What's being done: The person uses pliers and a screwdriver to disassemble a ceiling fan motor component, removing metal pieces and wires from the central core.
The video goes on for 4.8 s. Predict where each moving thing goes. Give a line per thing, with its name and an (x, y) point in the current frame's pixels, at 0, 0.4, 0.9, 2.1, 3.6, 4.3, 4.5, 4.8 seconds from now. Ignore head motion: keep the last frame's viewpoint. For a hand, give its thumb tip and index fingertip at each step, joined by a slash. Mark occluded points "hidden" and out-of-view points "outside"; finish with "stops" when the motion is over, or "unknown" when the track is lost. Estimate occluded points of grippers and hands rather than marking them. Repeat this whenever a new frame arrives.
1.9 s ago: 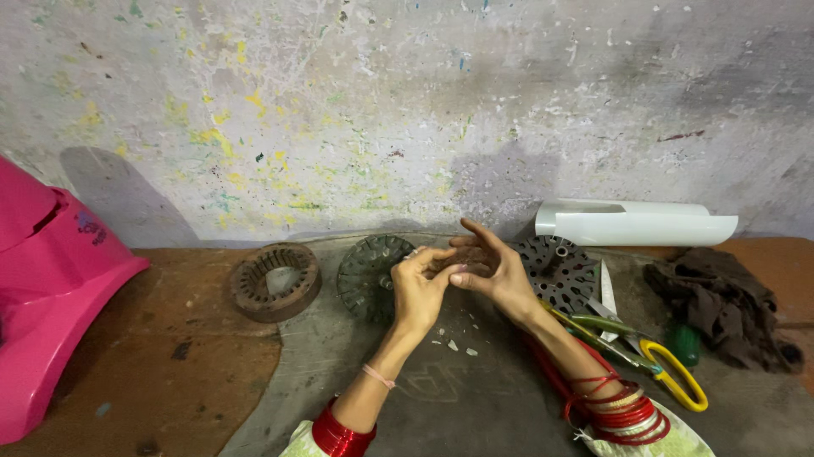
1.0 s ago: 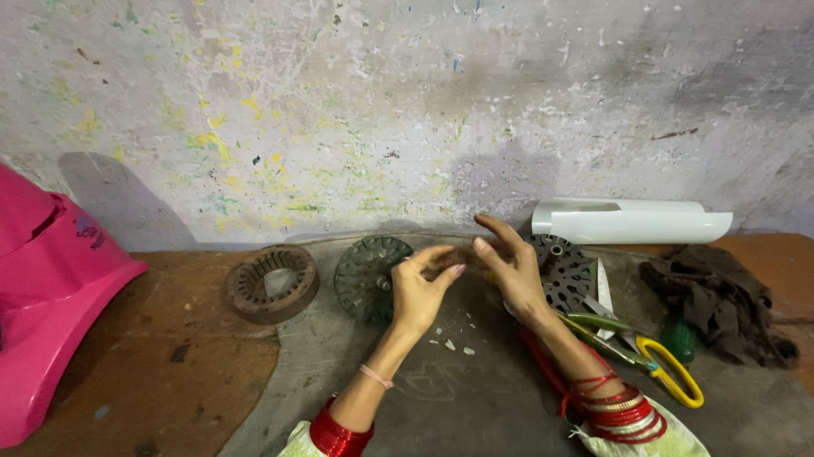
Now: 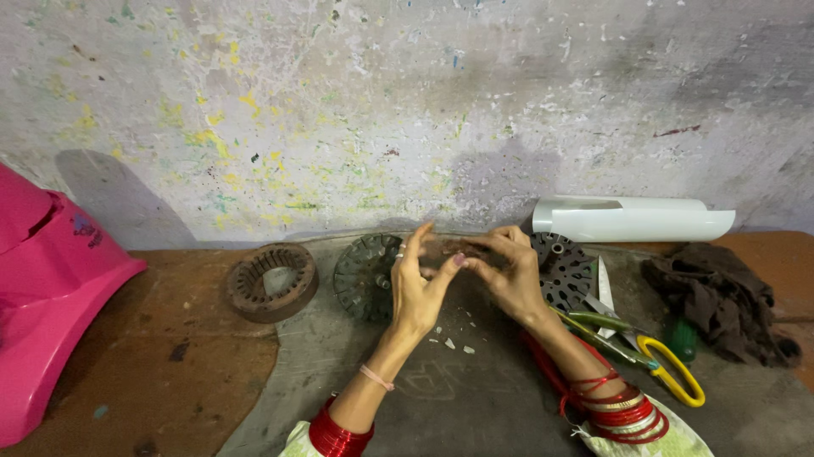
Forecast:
small bundle of copper wire: (452, 246) (453, 249) (448, 258) (466, 263) (453, 259) (460, 260) (470, 252) (462, 258)
left hand: (460, 256)/(431, 224) (460, 265)/(454, 237) (455, 253)/(450, 256) (455, 276)/(451, 263) (466, 260)/(441, 248) (468, 273)/(460, 244) (456, 264)/(452, 239) (454, 265)/(454, 244)
right hand: (462, 265)/(467, 238) (468, 257)/(463, 243) (453, 278)/(456, 233) (447, 295)/(452, 233) (459, 278)/(453, 238) (472, 252)/(461, 257) (461, 272)/(469, 229) (447, 290)/(452, 230)

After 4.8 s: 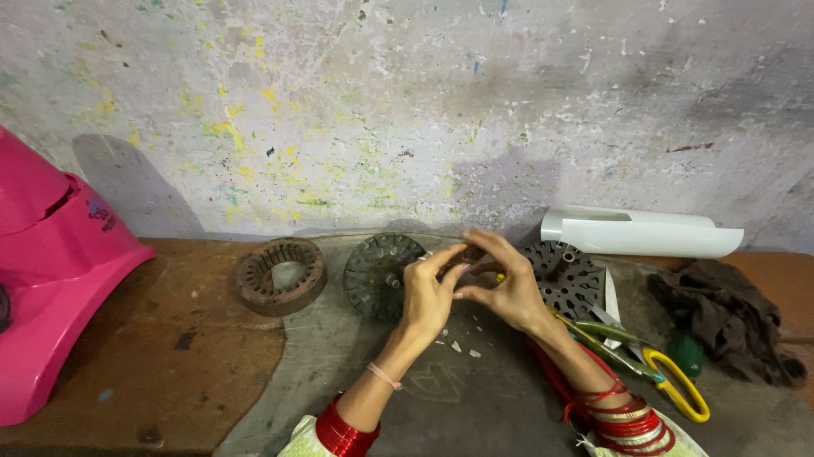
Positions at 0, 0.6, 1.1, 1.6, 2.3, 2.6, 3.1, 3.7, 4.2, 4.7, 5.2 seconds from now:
small bundle of copper wire: (471, 260) (472, 261) (465, 254) (461, 258) (468, 261) (464, 259) (470, 259) (476, 266) (468, 254) (461, 257) (384, 212)
left hand: (462, 267)/(463, 246) (484, 276)/(470, 238) (465, 262)/(459, 254) (472, 258)/(458, 238) (463, 262)/(460, 251) (461, 254)/(458, 244) (463, 259)/(462, 250) (459, 256)/(456, 246) (471, 266)/(465, 235) (462, 257)/(460, 248) (385, 220)/(371, 212)
right hand: (454, 292)/(462, 232) (479, 256)/(476, 248) (454, 299)/(472, 223) (470, 265)/(471, 241) (459, 284)/(469, 225) (464, 271)/(463, 243) (478, 257)/(466, 239) (459, 283)/(458, 250) (477, 261)/(472, 249) (468, 266)/(469, 241) (470, 263)/(470, 236)

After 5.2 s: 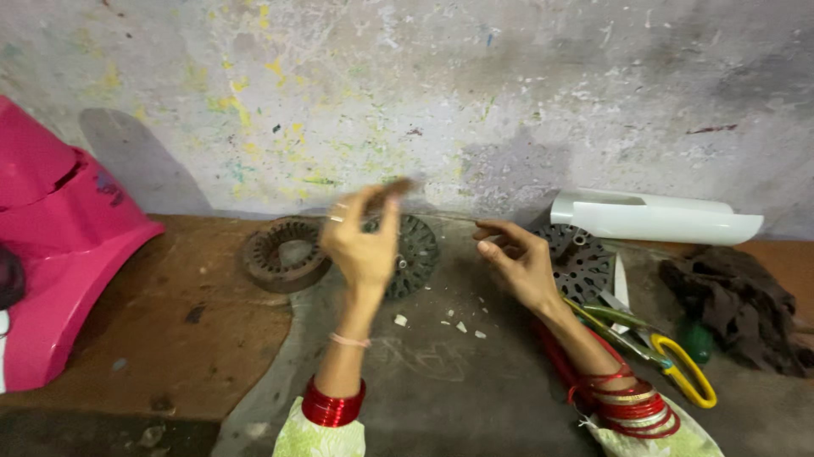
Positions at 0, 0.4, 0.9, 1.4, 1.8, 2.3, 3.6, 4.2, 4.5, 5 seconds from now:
small bundle of copper wire: (392, 192) (332, 225) hidden hidden hidden (359, 251) stops
dark green round fan stator with shaft: (397, 256) (397, 256) (397, 256) (397, 256) (396, 253) (430, 253) (445, 258) stops
yellow-handled screwdriver: hidden hidden hidden (535, 279) (525, 268) (529, 210) (556, 229) (528, 258) stops
left hand: (392, 200)/(379, 191) (338, 231)/(327, 223) (350, 215)/(340, 216) (371, 196)/(368, 193) (396, 214)/(391, 215) (419, 212)/(419, 212) (433, 221)/(436, 223) (433, 222)/(435, 214) stops
right hand: (479, 246)/(480, 219) (480, 241)/(476, 240) (477, 252)/(474, 242) (505, 243)/(498, 234) (509, 280)/(528, 252) (524, 216)/(536, 206) (539, 216)/(539, 229) (525, 255)/(527, 244) (521, 257)/(525, 246) (518, 261)/(522, 247)

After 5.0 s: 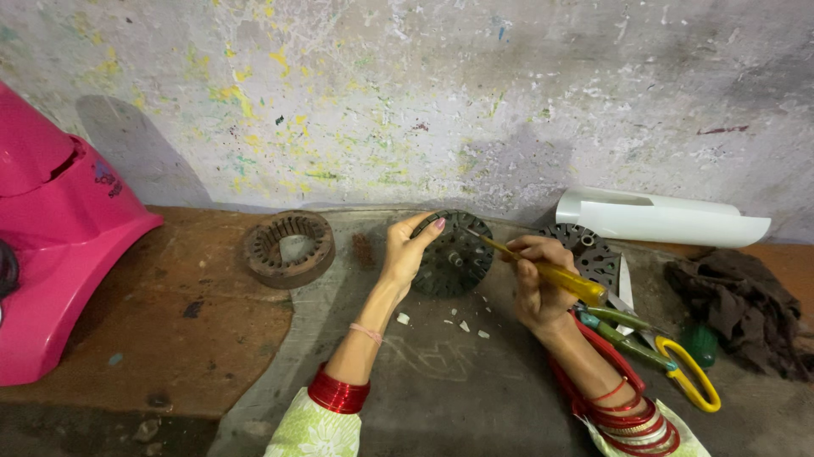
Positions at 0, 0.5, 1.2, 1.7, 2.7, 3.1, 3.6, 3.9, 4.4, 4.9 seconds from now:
dark green round fan stator with shaft: (450, 254) (450, 253) (453, 253) (449, 255) (450, 254) (450, 253) (451, 254) (450, 254) (440, 251) (428, 254)
yellow-handled screwdriver: (533, 263) (531, 269) (522, 266) (545, 255) (544, 257) (536, 269) (558, 263) (557, 257) (546, 250) (549, 260)
left hand: (443, 223)/(446, 216) (441, 223)/(446, 216) (442, 222)/(443, 214) (423, 204)/(441, 210) (442, 234)/(447, 220) (443, 233)/(445, 217) (447, 227)/(451, 218) (444, 224)/(450, 219) (422, 227)/(425, 220) (426, 216)/(426, 218)
right hand: (528, 263)/(531, 249) (518, 272)/(528, 263) (508, 267)/(516, 253) (539, 256)/(545, 242) (534, 254)/(541, 244) (516, 260)/(525, 253) (553, 256)/(550, 248) (556, 242)/(552, 239) (542, 235)/(541, 237) (540, 251)/(547, 243)

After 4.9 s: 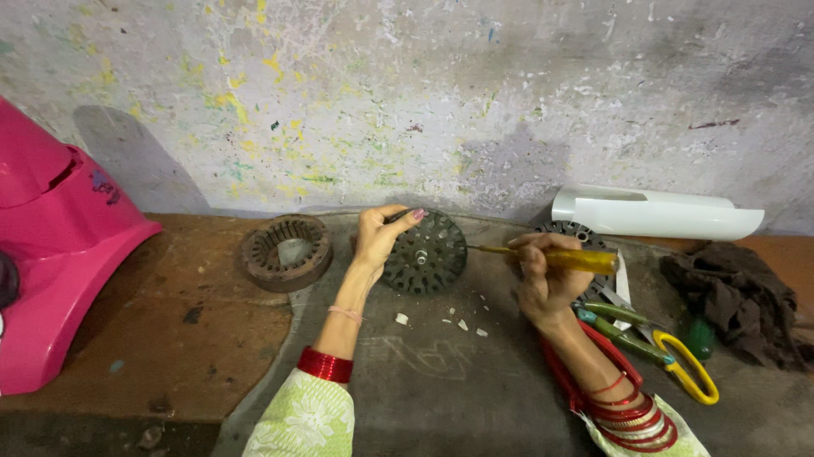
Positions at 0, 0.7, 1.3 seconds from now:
dark green round fan stator with shaft: (424, 253) (436, 245) (439, 243)

